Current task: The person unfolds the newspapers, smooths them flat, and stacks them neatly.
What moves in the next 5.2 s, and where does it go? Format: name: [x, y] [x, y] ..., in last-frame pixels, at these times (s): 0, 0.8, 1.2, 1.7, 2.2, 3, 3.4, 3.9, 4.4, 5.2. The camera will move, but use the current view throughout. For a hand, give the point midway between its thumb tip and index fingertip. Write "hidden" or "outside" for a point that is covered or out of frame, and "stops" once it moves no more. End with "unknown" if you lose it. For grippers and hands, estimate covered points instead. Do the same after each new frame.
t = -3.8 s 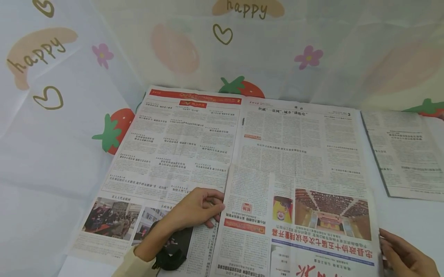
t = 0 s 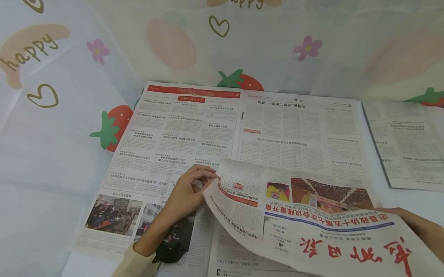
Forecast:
newspaper with red masthead: [309, 219] [293, 197] [292, 190] [290, 178] [294, 173] [289, 173] [288, 174] [287, 174] [284, 172] [289, 173]
left hand: [217, 181] [222, 177] [222, 166] [224, 149] [226, 146] [229, 144] [227, 144] [229, 150] [229, 151] [225, 153]

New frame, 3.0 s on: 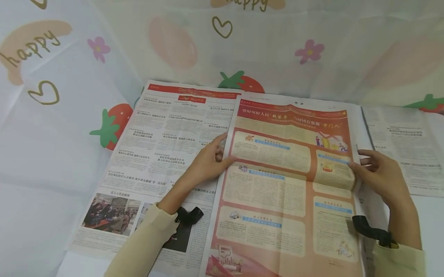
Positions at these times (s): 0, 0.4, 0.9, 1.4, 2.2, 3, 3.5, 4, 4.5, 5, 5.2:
newspaper with red masthead: [289, 175] [288, 176] [286, 176] [283, 174] [289, 174] [290, 175] [293, 176] [276, 181] [260, 176] [252, 176] [251, 176]
left hand: [229, 144] [227, 145] [229, 151] [229, 152] [224, 154] [230, 158] [239, 163] [233, 162] [214, 158] [187, 155] [180, 156]
right hand: [340, 155] [339, 153] [337, 152] [311, 149] [235, 156] [232, 155] [240, 150] [248, 153] [278, 153] [306, 157] [313, 159]

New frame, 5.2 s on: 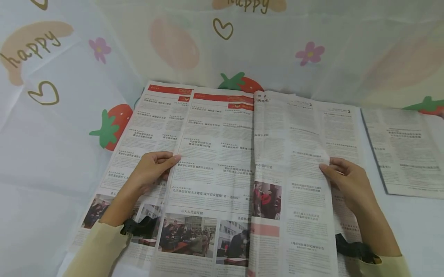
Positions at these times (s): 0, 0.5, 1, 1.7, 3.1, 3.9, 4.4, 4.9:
newspaper with red masthead: [251, 177] [251, 177] [253, 176] [266, 175] stops
left hand: [180, 156] [165, 157] [146, 153] [144, 153] [144, 157] [144, 155] [160, 146] [210, 143]
right hand: [312, 160] [322, 163] [334, 165] [377, 167] [379, 168] [381, 168] [406, 155] [419, 146]

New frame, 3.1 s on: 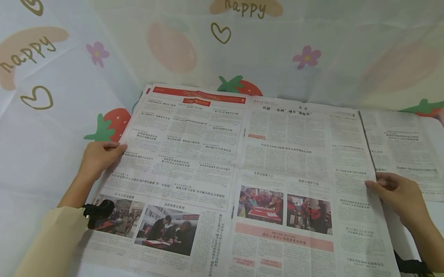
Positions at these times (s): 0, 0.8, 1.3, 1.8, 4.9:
left hand: [128, 147] [127, 145] [140, 137] [187, 138] [210, 148]
right hand: [359, 177] [361, 177] [387, 167] [404, 158] unknown

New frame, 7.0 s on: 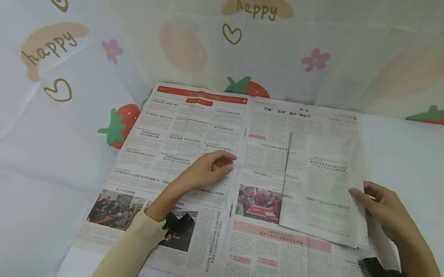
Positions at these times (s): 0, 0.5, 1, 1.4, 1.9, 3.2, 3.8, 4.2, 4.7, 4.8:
newspaper with red masthead: [323, 188] [306, 193] [276, 193] [272, 198] [272, 208] [265, 215] [285, 213] [289, 214] [293, 216] [293, 216]
left hand: [231, 161] [255, 175] [273, 192] [279, 198] [276, 198] [222, 184] [220, 190] [222, 193] [224, 189] [222, 186]
right hand: [339, 183] [323, 185] [296, 189] [284, 194] [276, 200] [307, 205] [338, 216] [350, 219] [359, 215] [363, 214]

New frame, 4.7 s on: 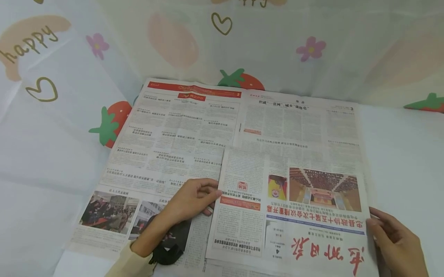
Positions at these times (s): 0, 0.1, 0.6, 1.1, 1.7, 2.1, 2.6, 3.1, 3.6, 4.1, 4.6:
newspaper with red masthead: [290, 211] [291, 211] [291, 212] [292, 212] [297, 213] [303, 213] [296, 197] [299, 170] [296, 168] stops
left hand: [219, 187] [218, 183] [217, 182] [218, 179] [220, 185] [219, 182] [222, 173] [223, 147] [228, 143] [228, 137] [229, 139]
right hand: [357, 207] [360, 207] [359, 208] [348, 211] [349, 219] unknown

